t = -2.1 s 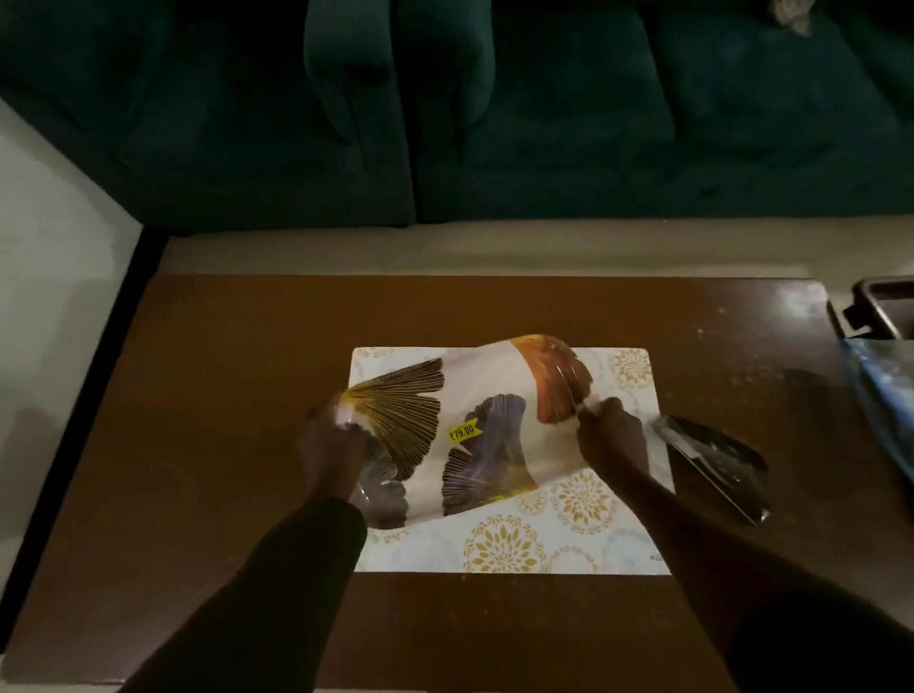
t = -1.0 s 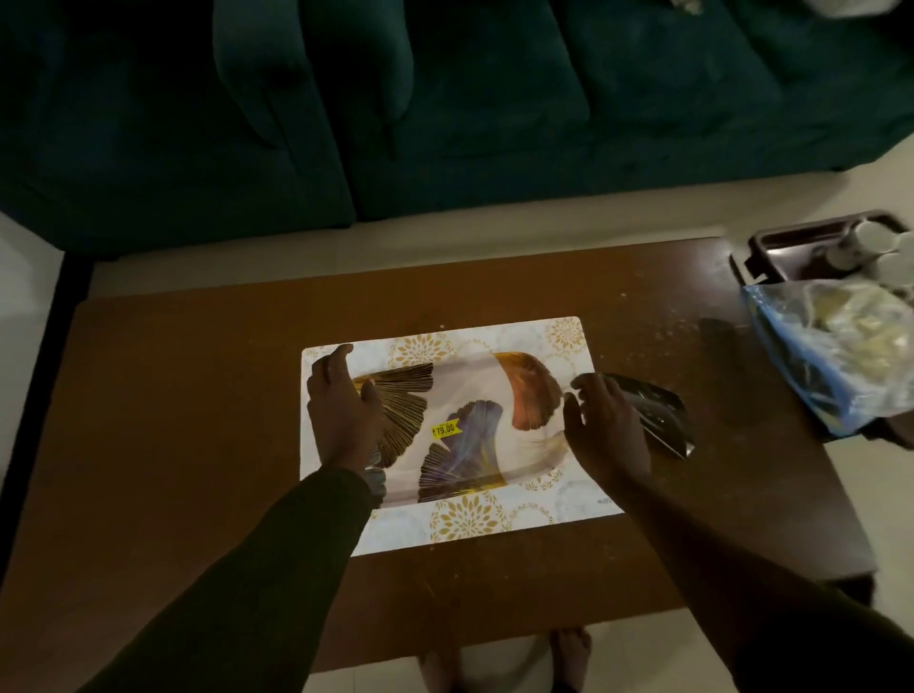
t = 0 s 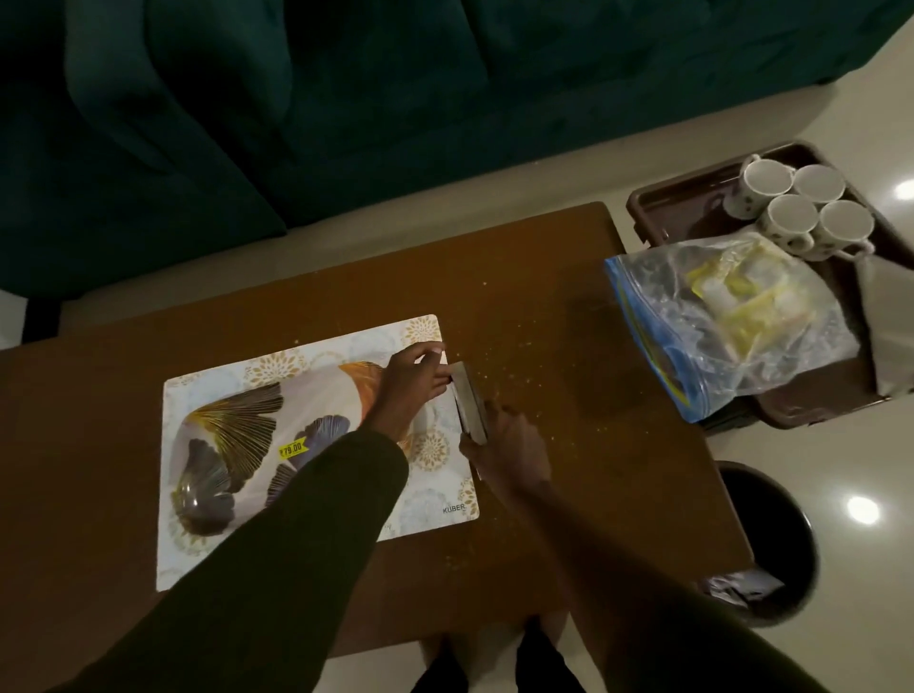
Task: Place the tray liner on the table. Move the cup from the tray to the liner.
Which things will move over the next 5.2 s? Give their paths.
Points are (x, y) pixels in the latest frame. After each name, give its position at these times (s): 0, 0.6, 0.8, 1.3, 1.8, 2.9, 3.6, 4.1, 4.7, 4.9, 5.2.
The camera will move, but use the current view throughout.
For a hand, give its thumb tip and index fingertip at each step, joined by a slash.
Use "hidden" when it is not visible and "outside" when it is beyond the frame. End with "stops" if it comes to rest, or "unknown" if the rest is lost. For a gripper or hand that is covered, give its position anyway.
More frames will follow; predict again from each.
white cup: (790, 221) (790, 221) (790, 221) (790, 221) (790, 221) (805, 237) (708, 196) (345, 277) (218, 418) (230, 413) (231, 414)
white cup: (843, 227) (843, 227) (843, 227) (843, 227) (843, 227) (845, 236) (817, 177) (442, 252) (300, 397) (302, 398) (309, 399)
left hand: (436, 349)/(445, 349) (437, 310)/(445, 318) (479, 302)/(486, 303) (603, 260)/(577, 215) (814, 221)/(781, 210) (797, 224)/(795, 215) (687, 212)/(717, 176) (356, 285)/(339, 253) (228, 435)/(208, 405) (245, 422)/(223, 397) (259, 417)/(231, 396)
right hand: (464, 431)/(486, 404) (476, 370)/(513, 367) (569, 323)/(585, 327) (791, 293)/(792, 275) outside/(899, 223) (828, 251)/(871, 220) (815, 199)/(837, 142) (447, 267)/(422, 219) (305, 425)/(260, 369) (309, 421)/(262, 364) (315, 422)/(268, 363)

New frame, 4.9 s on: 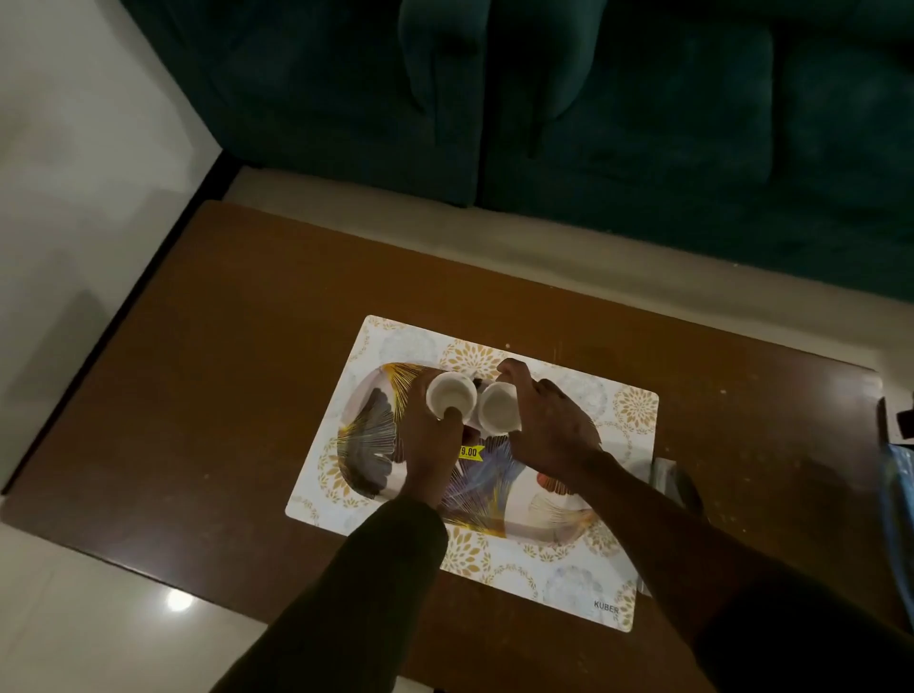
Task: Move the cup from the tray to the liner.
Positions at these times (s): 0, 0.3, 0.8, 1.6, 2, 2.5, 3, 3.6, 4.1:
left hand: (458, 413)/(450, 377) (475, 416)/(463, 383) (472, 423)/(454, 384) (430, 416)/(418, 357) (635, 368)/(630, 308) outside outside outside outside
right hand: (513, 444)/(503, 368) (514, 446)/(504, 368) (485, 434)/(513, 388) (505, 407)/(547, 359) (745, 378)/(782, 345) outside outside outside outside

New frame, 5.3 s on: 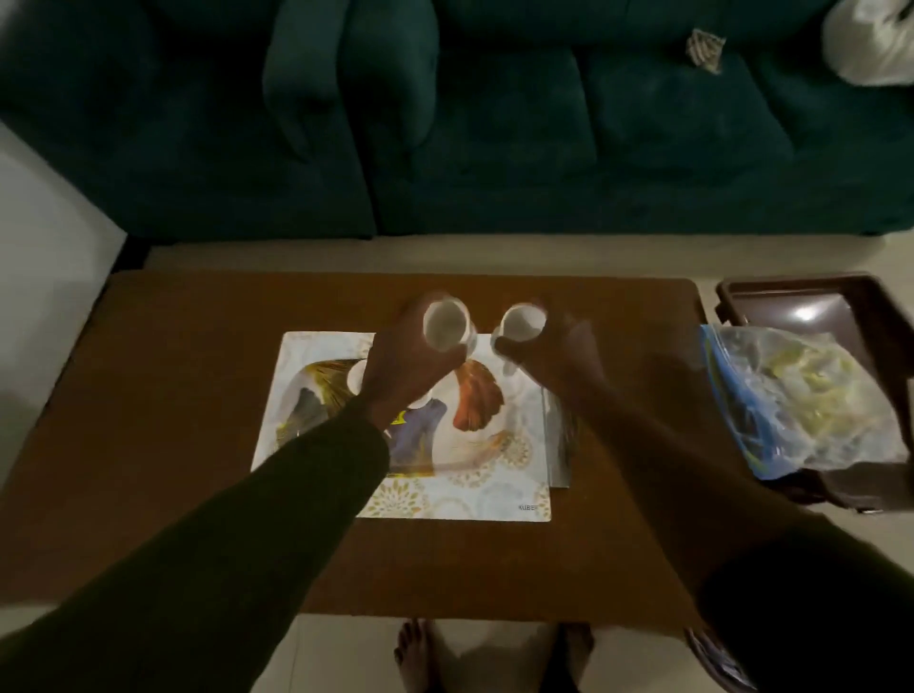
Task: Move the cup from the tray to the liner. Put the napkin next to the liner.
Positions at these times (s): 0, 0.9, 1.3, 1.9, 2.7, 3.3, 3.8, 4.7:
white cup: (447, 326) (363, 425) stops
white cup: (521, 326) (417, 420) (410, 420) stops
folded white napkins: outside outside outside outside outside outside outside (809, 356)
left hand: (471, 348)/(448, 300) (383, 430)/(339, 388) (378, 431)/(339, 386) (354, 420)/(334, 385) (623, 334)/(602, 298) outside outside (828, 329)/(815, 334)
right hand: (495, 341)/(532, 305) (382, 431)/(426, 401) (372, 435)/(419, 396) (412, 390)/(450, 365) (718, 371)/(718, 362) outside outside (891, 336)/(895, 340)

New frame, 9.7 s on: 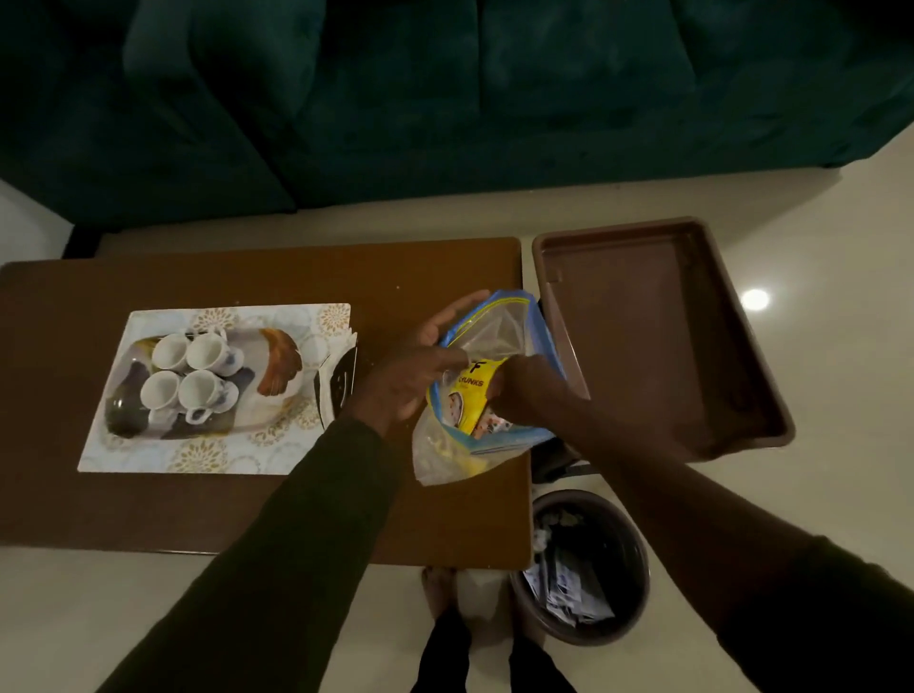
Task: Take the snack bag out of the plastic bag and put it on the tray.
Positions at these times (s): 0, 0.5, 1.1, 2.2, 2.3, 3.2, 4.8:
clear zip bag with blue seal: (483, 386) (486, 391) (482, 379) (514, 357) (516, 357) (470, 368) hidden
yellow snack packet: (471, 394) (482, 397) (477, 394) (636, 378) (615, 382) (607, 387) (607, 387)
yellow snack packet: hidden hidden hidden (488, 377) (490, 376) (454, 396) (570, 353)
left hand: (470, 368)/(491, 301) (465, 375)/(481, 314) (468, 364)/(484, 311) (494, 339)/(496, 297) (498, 339)/(501, 298) (451, 351)/(461, 312) unknown
right hand: (494, 387)/(496, 386) (465, 392)/(482, 383) (465, 369)/(466, 368) (649, 356)/(646, 355) (634, 366)/(630, 360) (459, 374)/(455, 352) (541, 276)/(552, 268)

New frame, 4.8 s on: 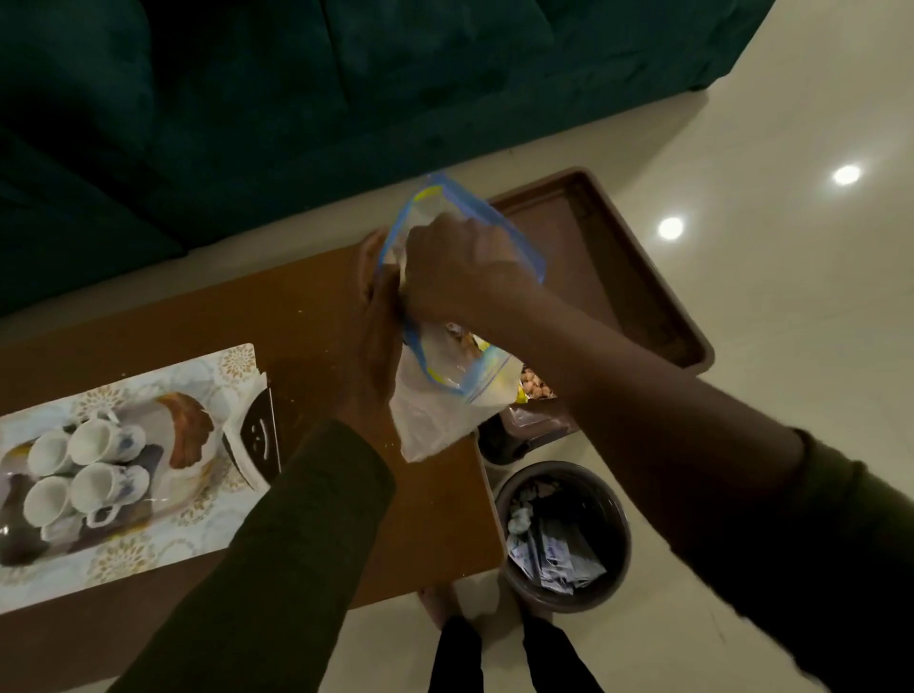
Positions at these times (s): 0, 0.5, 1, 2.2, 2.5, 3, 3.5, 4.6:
clear zip bag with blue seal: hidden (431, 346) (382, 353) (402, 407) (397, 406) (384, 413) (380, 426) (465, 507)
yellow snack packet: (468, 343) (420, 198) (602, 311) (603, 334) stops
right hand: (413, 270)/(427, 257) (468, 180)/(453, 178) (635, 312)/(632, 306) (451, 339)/(438, 343) (426, 335)/(447, 315) (398, 413)/(412, 344) (420, 393)/(425, 385) (458, 497)/(463, 464)

